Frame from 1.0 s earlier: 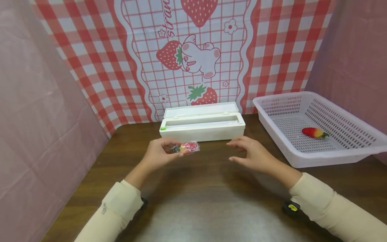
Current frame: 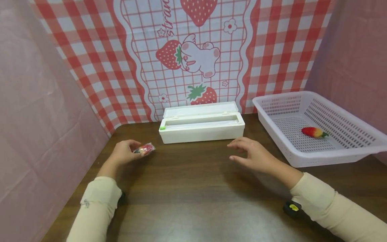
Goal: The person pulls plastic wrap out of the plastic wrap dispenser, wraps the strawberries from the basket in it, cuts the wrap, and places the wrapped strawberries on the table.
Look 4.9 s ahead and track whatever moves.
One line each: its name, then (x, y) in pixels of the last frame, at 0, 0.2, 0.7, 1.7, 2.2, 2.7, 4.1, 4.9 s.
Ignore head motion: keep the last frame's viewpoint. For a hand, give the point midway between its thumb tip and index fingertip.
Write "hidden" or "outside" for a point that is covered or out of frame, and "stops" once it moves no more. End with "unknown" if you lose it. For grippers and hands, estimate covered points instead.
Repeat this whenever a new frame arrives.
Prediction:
plastic-wrapped strawberry: (145, 149) (139, 149) (136, 149) (131, 150) stops
left hand: (146, 149) (141, 150) (139, 150) (161, 132) (172, 129) (172, 129) (169, 125) (170, 116)
right hand: (233, 152) (233, 152) (232, 152) (237, 134) (239, 122) (237, 119) (238, 115) (240, 107)

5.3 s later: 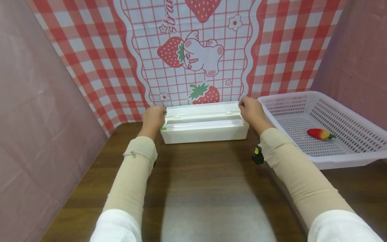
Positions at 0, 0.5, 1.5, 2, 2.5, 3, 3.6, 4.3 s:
clear plastic wrap sheet: (203, 117) (203, 115) (204, 111) (205, 109) (206, 107) (205, 104) (205, 102) (205, 98)
left hand: (169, 114) (166, 112) (168, 101) (167, 97) (166, 94) (165, 90) (164, 83) (163, 76)
right hand: (244, 105) (244, 102) (248, 95) (249, 91) (250, 87) (252, 82) (252, 77) (253, 69)

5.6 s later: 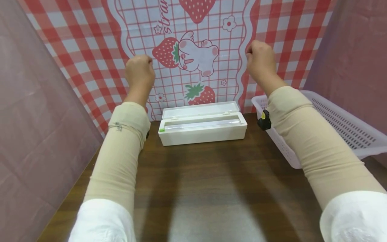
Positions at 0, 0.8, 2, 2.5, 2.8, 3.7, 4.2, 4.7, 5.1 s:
clear plastic wrap sheet: (201, 92) (201, 87) (203, 85) (206, 100) (208, 115) (210, 162) (208, 165) stops
left hand: (155, 60) (152, 50) (149, 46) (148, 82) (149, 115) (166, 192) (170, 204) (166, 217) (166, 219)
right hand: (251, 53) (254, 42) (264, 37) (281, 70) (287, 99) (275, 173) (261, 192) (265, 203) (268, 204)

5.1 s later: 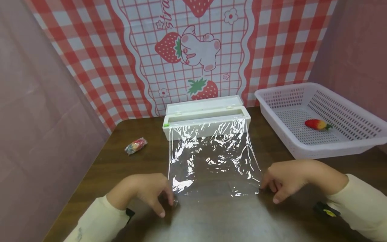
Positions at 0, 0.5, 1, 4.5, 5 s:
red and yellow strawberry: (317, 124) (317, 124) (317, 124) (303, 109) (297, 104)
left hand: (171, 210) (188, 185) (203, 168) (209, 172) (210, 173)
right hand: (270, 195) (261, 174) (267, 154) (300, 110) (292, 104)

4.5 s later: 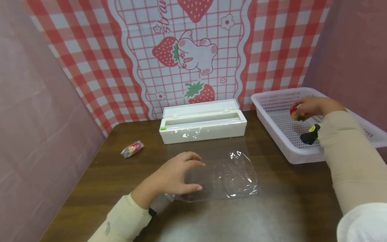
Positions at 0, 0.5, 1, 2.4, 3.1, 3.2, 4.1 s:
red and yellow strawberry: (298, 113) (292, 107) (282, 109) (225, 155) (210, 175) stops
right hand: (295, 113) (287, 108) (279, 109) (229, 155) (214, 173) (214, 173) (224, 169)

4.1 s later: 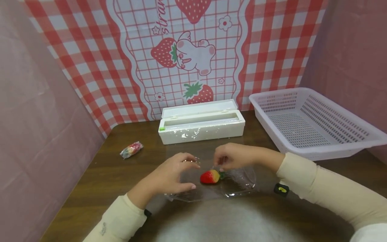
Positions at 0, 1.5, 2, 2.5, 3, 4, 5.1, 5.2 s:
clear plastic wrap sheet: (208, 164) (208, 159) (207, 159) (207, 159) (207, 158) (207, 157) (208, 151) (207, 151)
left hand: (200, 176) (173, 184) (173, 177) (174, 178) (174, 178) (173, 178) (210, 173) (209, 171)
right hand: (223, 168) (254, 171) (252, 165) (250, 167) (250, 162) (250, 165) (221, 172) (220, 171)

